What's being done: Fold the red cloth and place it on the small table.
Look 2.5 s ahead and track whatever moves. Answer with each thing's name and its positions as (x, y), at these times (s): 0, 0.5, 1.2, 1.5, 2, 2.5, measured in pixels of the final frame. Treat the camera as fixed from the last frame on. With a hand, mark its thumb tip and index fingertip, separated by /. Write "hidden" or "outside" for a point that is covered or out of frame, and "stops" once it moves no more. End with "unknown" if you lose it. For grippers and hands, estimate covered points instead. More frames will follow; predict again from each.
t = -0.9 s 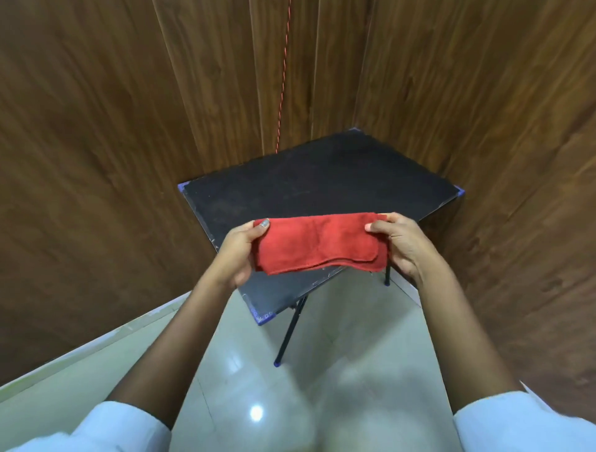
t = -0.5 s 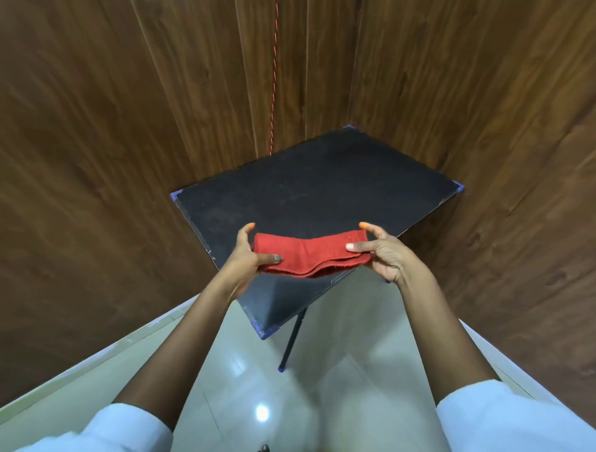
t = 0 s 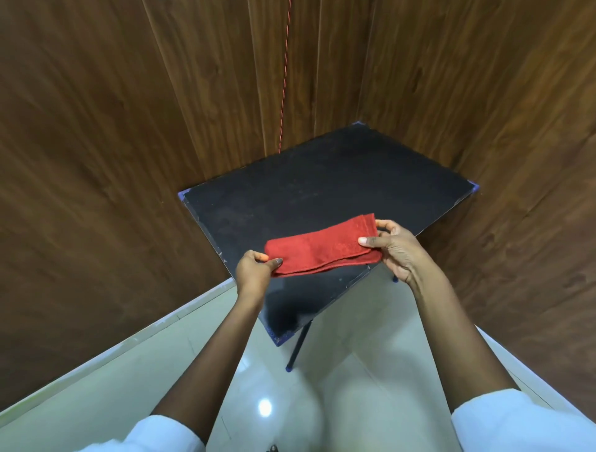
red cloth: (321, 248) (316, 245) (285, 242) (290, 258) (288, 285) (287, 290)
left hand: (281, 258)/(269, 260) (270, 245)/(268, 240) (280, 223)/(281, 231) (273, 251)/(276, 246) (274, 287)/(272, 280) (278, 313)/(280, 299)
right hand: (357, 243)/(363, 226) (356, 243)/(356, 227) (287, 243)/(282, 236) (306, 250)/(304, 257) (299, 276)/(303, 275) (302, 279)/(291, 271)

